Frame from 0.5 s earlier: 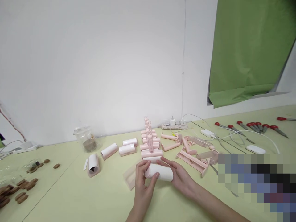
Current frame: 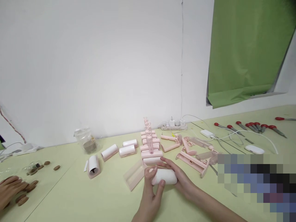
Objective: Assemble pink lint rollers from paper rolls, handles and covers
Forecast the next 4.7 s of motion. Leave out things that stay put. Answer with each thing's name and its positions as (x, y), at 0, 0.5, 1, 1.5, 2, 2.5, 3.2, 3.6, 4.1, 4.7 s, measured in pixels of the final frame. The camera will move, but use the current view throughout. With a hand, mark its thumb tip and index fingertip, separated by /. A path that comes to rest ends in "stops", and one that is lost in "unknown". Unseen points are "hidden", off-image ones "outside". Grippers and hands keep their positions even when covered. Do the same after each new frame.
white paper roll: (164, 176) (164, 176) (161, 172) (154, 182) (152, 180) (153, 181) (158, 184) (154, 179) (154, 189) (150, 184)
pink roller frame: (192, 163) (192, 163) (192, 163) (192, 163) (189, 167) (166, 183) (166, 188) (158, 184) (158, 198) (157, 182)
round pink end cap: hidden hidden (162, 182) (155, 199) (154, 197) (157, 198) hidden hidden hidden hidden
left hand: (159, 181)/(156, 169) (157, 181)/(153, 170) (161, 188)/(159, 181) (152, 168)/(154, 168) (150, 166)/(150, 163) (152, 167)/(148, 164) (169, 188)/(158, 164) (157, 195)/(156, 170) (159, 211)/(159, 187) (154, 195)/(156, 171)
right hand: (165, 159)/(161, 157) (167, 157)/(160, 156) (160, 186)/(161, 154) (165, 164)/(163, 156) (177, 163)/(183, 164) (165, 162)/(161, 160) (163, 165)/(163, 167) (163, 176)/(159, 175) (167, 194)/(164, 191) (161, 185)/(158, 179)

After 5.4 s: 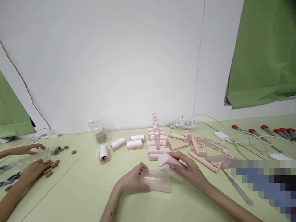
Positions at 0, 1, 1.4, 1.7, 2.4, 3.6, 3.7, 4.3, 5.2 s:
white paper roll: (173, 169) (165, 178) (165, 179) (165, 179) (164, 180) (164, 185) (165, 183) (163, 185) (157, 176)
pink roller frame: (170, 160) (163, 170) (163, 171) (163, 171) (163, 172) (163, 177) (163, 176) (163, 177) (156, 169)
translucent pink cover: (156, 181) (165, 180) (165, 181) (165, 182) (164, 183) (164, 188) (164, 186) (163, 189) (158, 179)
translucent pink handle: (210, 144) hidden hidden hidden (164, 162) (161, 162) (162, 161) (160, 164) (156, 158)
left hand: (149, 191)/(148, 172) (158, 182)/(154, 168) (158, 183)/(154, 168) (158, 183)/(155, 169) (159, 184)/(155, 169) (158, 190)/(154, 171) (157, 189)/(154, 170) (155, 189)/(156, 169) (151, 181)/(150, 167)
right hand: (171, 163)/(168, 155) (186, 135)/(184, 134) (203, 142)/(207, 143) (204, 140)/(207, 139) (165, 159)/(167, 152) (161, 165)/(161, 158) (162, 166)/(160, 159) (164, 174)/(160, 166) (208, 146)/(203, 144)

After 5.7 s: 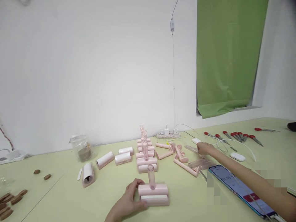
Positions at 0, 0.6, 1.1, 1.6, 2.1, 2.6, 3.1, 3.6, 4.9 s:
white paper roll: (154, 199) (153, 197) (153, 197) (156, 196) (156, 197) (154, 199) (152, 196) (153, 194) (144, 176)
pink roller frame: (153, 189) (152, 189) (152, 189) (157, 189) (157, 190) (156, 191) (154, 189) (156, 189) (149, 169)
translucent pink cover: (154, 203) (154, 202) (154, 202) (155, 202) (155, 201) (154, 204) (151, 200) (152, 198) (146, 179)
translucent pink handle: (152, 177) (152, 175) (151, 176) (151, 174) (151, 174) (152, 173) (151, 177) (152, 179) (147, 159)
pink handle cap with loop: hidden (189, 148) (158, 154) (154, 159) (150, 160) (151, 160) (151, 161) (150, 163) (146, 147)
left hand: (145, 207)/(143, 186) (145, 206)/(143, 187) (146, 183)/(140, 166) (157, 176)/(157, 178) (155, 178)/(156, 178) (156, 179)/(157, 180) (146, 160)/(151, 178) (148, 163)/(150, 180) (106, 192)/(98, 177)

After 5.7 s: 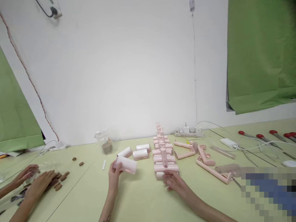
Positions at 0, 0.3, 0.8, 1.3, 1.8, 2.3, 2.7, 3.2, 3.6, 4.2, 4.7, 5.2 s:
white paper roll: (126, 163) (165, 182) (171, 191) (173, 186) (174, 179) (155, 167) (170, 189) (168, 186) (169, 173) (179, 184) (180, 179) (174, 185)
translucent pink cover: (126, 166) (165, 185) (159, 187) (140, 171) (153, 190) (148, 189) stops
round pink end cap: hidden hidden (169, 209) (185, 207) (183, 201) (186, 187) (191, 185) (191, 188) (184, 180) (185, 191) (184, 186) (176, 202)
round pink end cap: hidden hidden hidden (171, 196) (172, 190) (177, 176) (175, 168) (170, 165) (156, 163) hidden hidden hidden
left hand: (120, 162)/(119, 161) (159, 165)/(157, 167) (158, 165)/(155, 174) (134, 166)/(131, 163) (144, 182)/(140, 170) (152, 156)/(155, 157) (174, 175)/(174, 172) (170, 170)/(169, 167) (163, 169)/(155, 162) (176, 191)/(185, 190) (189, 203)/(178, 176) (179, 176)/(169, 165)
right hand: (168, 180)/(164, 175) (172, 173)/(161, 175) (169, 179)/(159, 190) (172, 177)/(164, 186) (174, 171)/(162, 178) (176, 169)/(173, 169) (175, 167)/(173, 165) (176, 166)/(171, 165) (176, 168)/(173, 163) (178, 165)/(170, 160) (179, 192)/(171, 159) (179, 208)/(168, 164)

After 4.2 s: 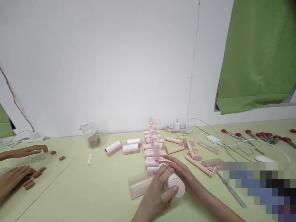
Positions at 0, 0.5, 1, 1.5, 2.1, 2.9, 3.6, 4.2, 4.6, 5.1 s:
white paper roll: (172, 180) (172, 176) (165, 181) (163, 178) (160, 175) (164, 178) (157, 181) (156, 208) (155, 217) (153, 219)
pink roller frame: (175, 149) (175, 149) (175, 149) (173, 150) (184, 149) hidden (166, 185) (163, 214) outside outside
round pink end cap: (178, 188) (176, 182) (166, 198) (164, 192) (162, 187) (168, 197) hidden hidden hidden hidden
left hand: (167, 187)/(179, 188) (179, 199)/(171, 173) (171, 172)/(160, 160) unknown
right hand: (172, 161)/(163, 155) (171, 189)/(163, 155) (168, 203)/(161, 159) (170, 149)/(167, 146) (182, 139)/(178, 138) unknown

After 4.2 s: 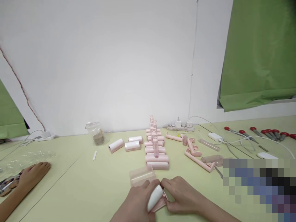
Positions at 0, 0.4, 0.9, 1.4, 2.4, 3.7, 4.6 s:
white paper roll: (155, 197) (154, 205) (152, 207) (151, 201) (163, 176) (166, 187) (165, 187)
translucent pink cover: (142, 176) (142, 176) (142, 176) (142, 176) (165, 188) (166, 191) (166, 191)
pink roller frame: (160, 203) (160, 212) (159, 214) (160, 200) (163, 166) (165, 179) (164, 179)
translucent pink handle: (185, 140) (185, 140) (185, 140) (185, 140) (185, 140) (185, 140) (163, 166)
left hand: (149, 214)/(160, 191) outside/(160, 195) outside/(158, 198) (148, 217)/(158, 190) (154, 195)/(152, 172) (156, 194)/(157, 173) (157, 194)/(155, 172)
right hand: (167, 197)/(165, 194) (169, 204)/(165, 204) (171, 209)/(167, 204) (166, 209)/(158, 193) (168, 168)/(163, 163) (176, 137)/(179, 135) (165, 158)/(161, 159)

